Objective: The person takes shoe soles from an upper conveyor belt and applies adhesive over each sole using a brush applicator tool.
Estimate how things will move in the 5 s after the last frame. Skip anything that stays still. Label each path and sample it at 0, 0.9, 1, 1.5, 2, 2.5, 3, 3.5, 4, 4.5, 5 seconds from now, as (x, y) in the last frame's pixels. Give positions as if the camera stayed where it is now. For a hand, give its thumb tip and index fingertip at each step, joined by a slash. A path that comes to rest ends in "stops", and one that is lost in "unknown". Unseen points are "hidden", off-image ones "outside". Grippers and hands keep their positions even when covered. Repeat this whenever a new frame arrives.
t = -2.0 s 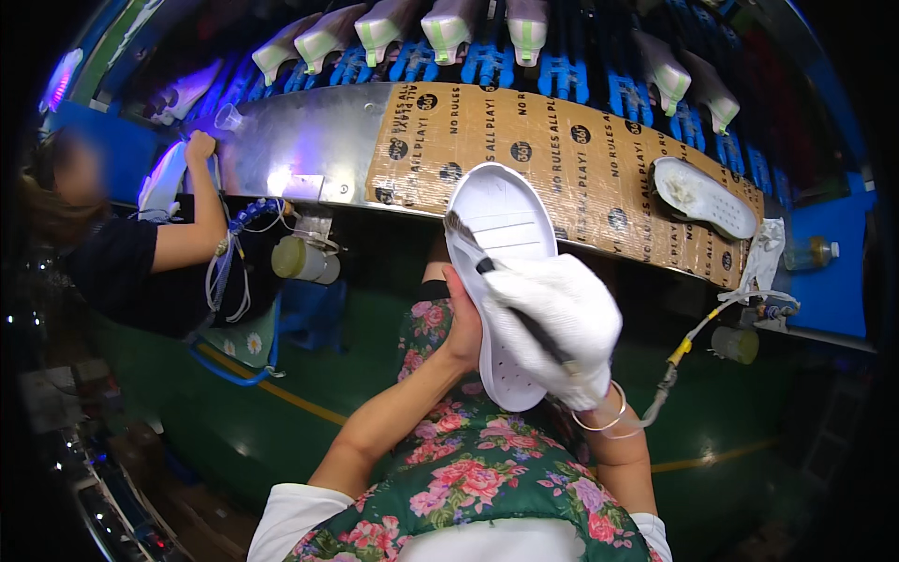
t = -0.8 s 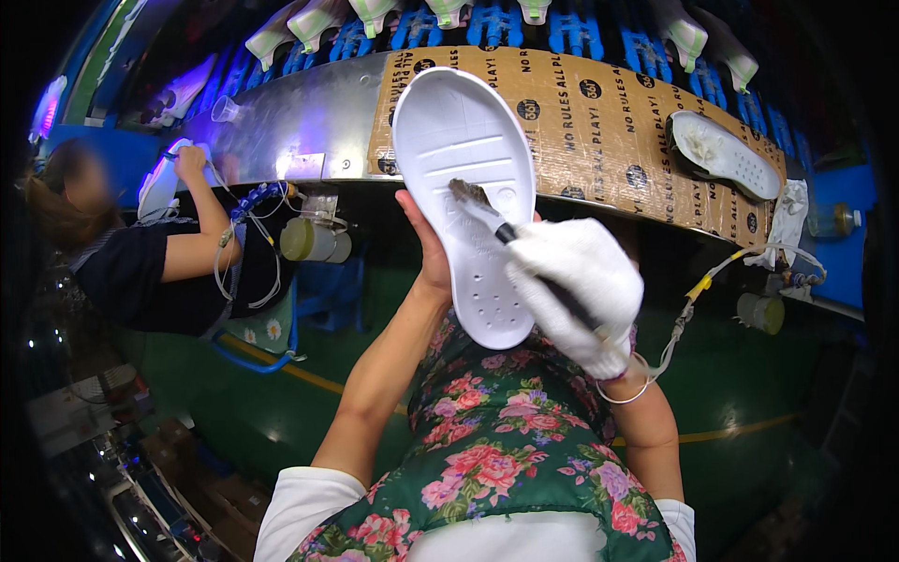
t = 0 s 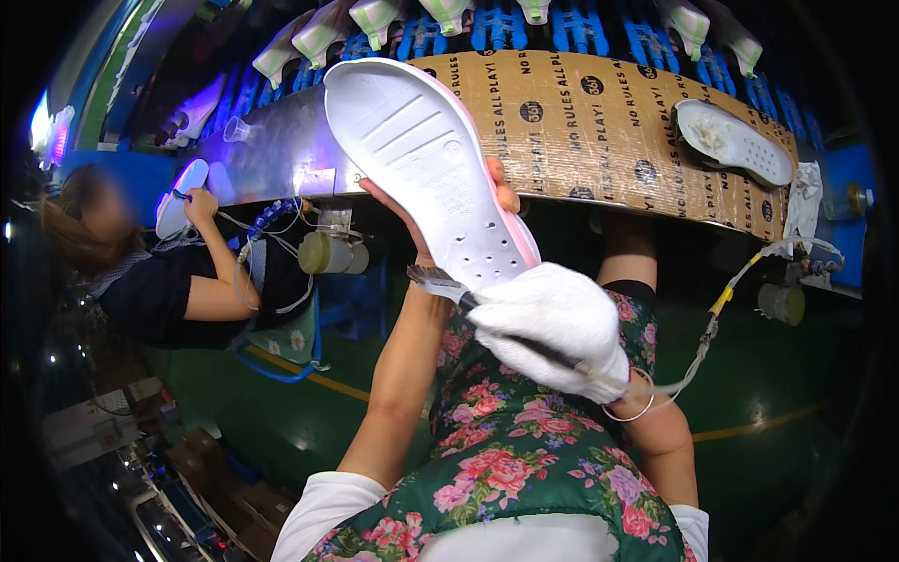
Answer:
white shoe sole with pink trim: (431, 176) (430, 163) (426, 163) (471, 162) (550, 181) (558, 224) (550, 227) (546, 224) (551, 186) (534, 200) (528, 198)
black glue brush with hose: (499, 320) (507, 316) (520, 323) (521, 304) (513, 319) (529, 336) (532, 321) (542, 320) (561, 298) (618, 249) (614, 267)
left hand: (358, 185)/(481, 150) (344, 157)/(458, 115) (343, 154)/(457, 114) (368, 119)/(521, 113) (497, 96)/(591, 178) (594, 157)/(584, 175) (622, 180)/(587, 184) (619, 179)/(595, 167) (548, 104)/(595, 171) (547, 213)/(568, 219) (455, 236)/(542, 169)
right hand: (495, 334)/(483, 317) (498, 327)/(490, 310) (508, 340)/(504, 314) (512, 313)/(502, 289) (510, 327)/(507, 307) (518, 344)/(514, 325) (526, 333)/(515, 318) (536, 334)/(526, 317) (554, 312)/(555, 288) (596, 253)/(600, 227) (593, 275)/(603, 245)

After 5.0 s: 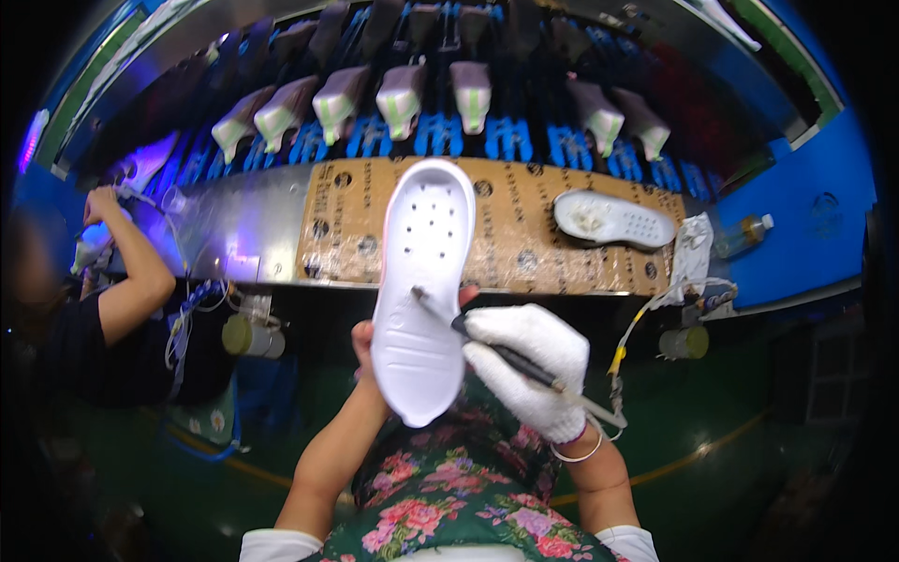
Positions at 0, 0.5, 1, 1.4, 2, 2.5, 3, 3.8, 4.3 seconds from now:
white shoe sole with pink trim: (423, 292) (433, 303) (449, 305) (458, 292) (443, 299) (425, 284) (411, 269) (392, 246) (411, 235)
black glue brush with hose: (489, 341) (465, 311) (484, 309) (458, 319) (474, 314) (454, 343) (459, 333) (437, 371) (447, 350)
left hand: (362, 325)/(435, 266) (378, 322)/(455, 285) (406, 329)/(467, 296) (420, 333)/(479, 312) (401, 325)/(464, 301) (380, 310)/(466, 287) (355, 298)/(439, 260) (342, 277)/(437, 238) (339, 245)/(450, 223)
right hand: (473, 349)/(478, 325) (457, 328)/(456, 297) (474, 315)/(486, 288) (446, 329)/(458, 300) (460, 322)/(473, 298) (443, 349)/(446, 326) (452, 342)/(453, 327) (428, 383)/(425, 364) (439, 362)/(436, 344)

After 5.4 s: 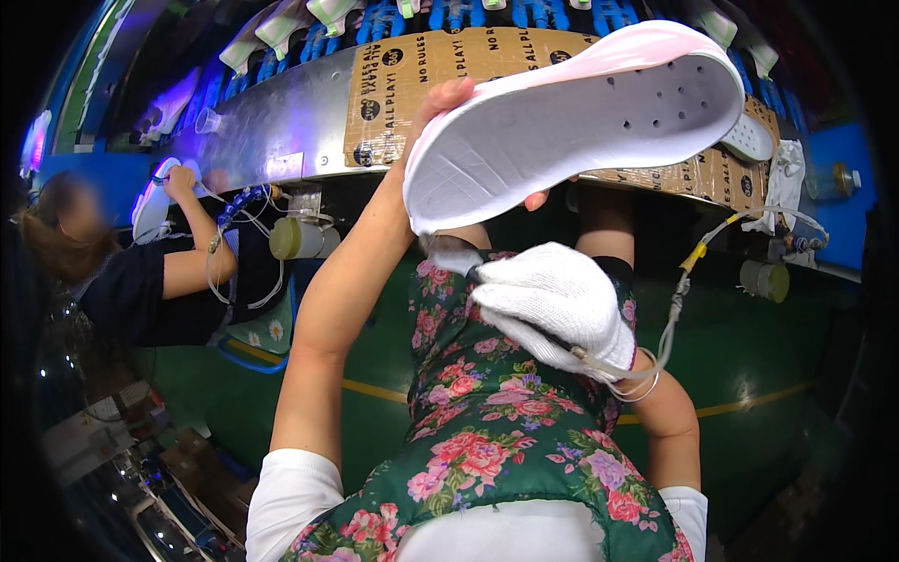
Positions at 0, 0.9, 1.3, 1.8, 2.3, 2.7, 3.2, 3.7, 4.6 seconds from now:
white shoe sole with pink trim: (569, 129) (523, 137) hidden hidden hidden hidden hidden hidden hidden
white shoe sole with pink trim: hidden hidden hidden hidden hidden (282, 67) (483, 268) (475, 228) (462, 209)
black glue brush with hose: (503, 295) (632, 169) (710, 209) (637, 195) (613, 167) (671, 145) (518, 183) (507, 176) (477, 223)
left hand: (431, 71)/(561, 97) (449, 112)/(542, 127) unknown
right hand: (495, 312)/(486, 295) (601, 162)/(611, 137) (718, 222)/(721, 203) (639, 193)/(637, 177) (625, 168)/(622, 153) (699, 161)/(695, 135) (514, 195)/(516, 166) (496, 184)/(492, 155) (478, 247)/(461, 217)

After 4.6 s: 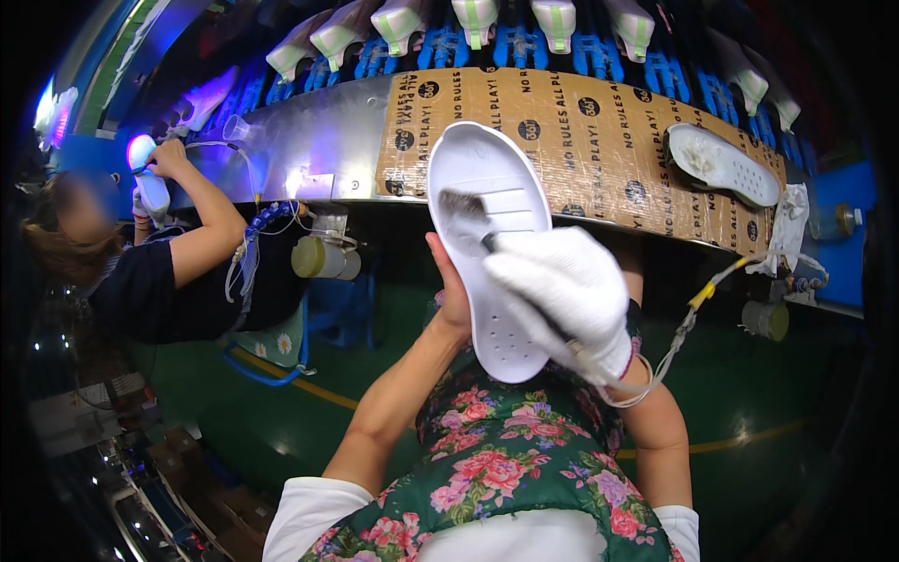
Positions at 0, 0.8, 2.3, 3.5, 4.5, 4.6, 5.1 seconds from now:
white shoe sole with pink trim: (492, 249) (439, 198) (504, 177) (544, 234) (539, 206) (530, 203) (515, 218)
black glue brush with hose: (513, 267) (515, 299) (505, 323) (525, 325) (603, 235) (602, 240) (569, 284)
left hand: (411, 236)/(502, 202) (362, 194)/(492, 172) (413, 102)/(554, 135) (594, 185)/(570, 173) (534, 210)/(558, 208) (528, 214)/(552, 213) (426, 246)/(541, 199)
right hand: (510, 288)/(501, 261) (507, 311)/(504, 289) (499, 337)/(487, 316) (520, 335)/(509, 318) (578, 246)/(578, 217) (573, 253)/(573, 226) (564, 294)/(568, 263)

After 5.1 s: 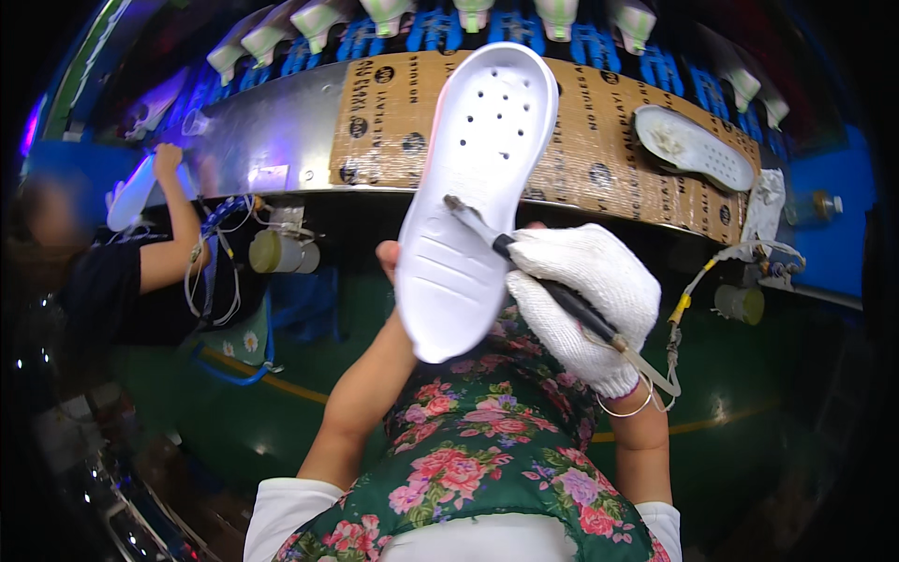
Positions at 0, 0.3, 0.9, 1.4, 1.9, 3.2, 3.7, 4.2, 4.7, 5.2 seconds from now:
white shoe sole with pink trim: (475, 201) (463, 202) (497, 207) (473, 184) (454, 155) (469, 132) (577, 143) (557, 135) (545, 124) hidden
black glue brush with hose: (531, 270) (513, 240) (525, 216) (503, 243) (492, 246) (499, 307) (532, 287) (532, 291) (701, 245) (617, 233)
left hand: (382, 232)/(505, 183) (401, 225)/(485, 181) (447, 241)/(516, 209) (420, 218)/(518, 187) (393, 192)/(494, 151) (380, 121)/(527, 105) (430, 94)/(566, 127) (449, 95)/(554, 122) (411, 102)/(578, 106) unknown
right hand: (526, 281)/(529, 248) (504, 254)/(504, 220) (510, 225)/(525, 192) (493, 248)/(499, 216) (490, 247)/(496, 220) (494, 312)/(493, 289) (518, 311)/(515, 283) (524, 295)/(529, 267) (698, 265)/(711, 242) (621, 235)/(624, 219)

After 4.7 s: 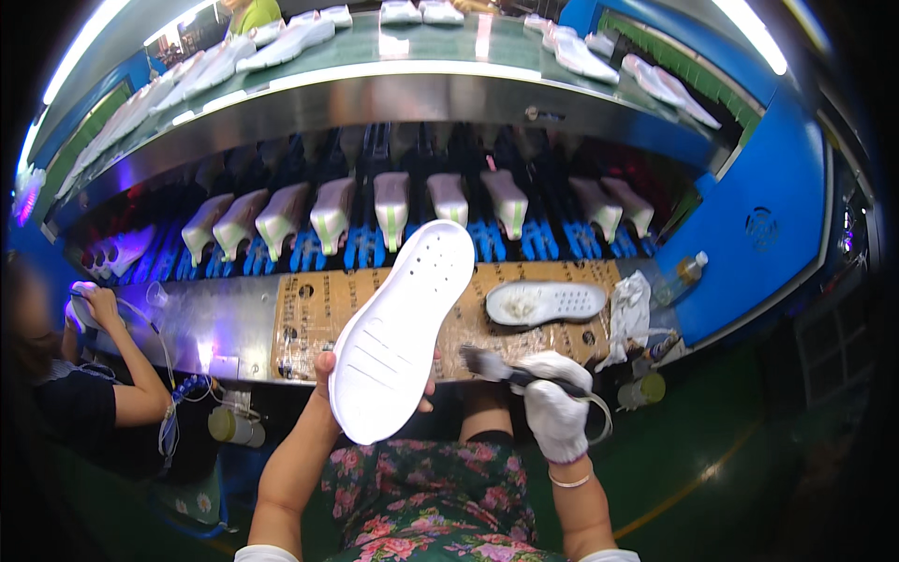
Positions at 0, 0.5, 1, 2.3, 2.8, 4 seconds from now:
white shoe sole with pink trim: (402, 332) (501, 31) (501, 31) hidden hidden hidden
white shoe sole with pink trim: (288, 45) (288, 45) (281, 43) (387, 428) (401, 417) (344, 391)
black glue brush with hose: (523, 377) (483, 386) (464, 373) (405, 403) (387, 409) (386, 433)
left hand: (316, 339)/(418, 316) (472, 39)/(529, 71) (263, 74)/(263, 65) (336, 412)/(411, 416) (353, 419)/(408, 394) (286, 396)/(375, 376)
right hand: (526, 390)/(530, 372) (486, 387)/(485, 375) (468, 374)/(467, 362) (402, 408)/(401, 390) (390, 410)/(375, 400) (385, 442)/(374, 425)

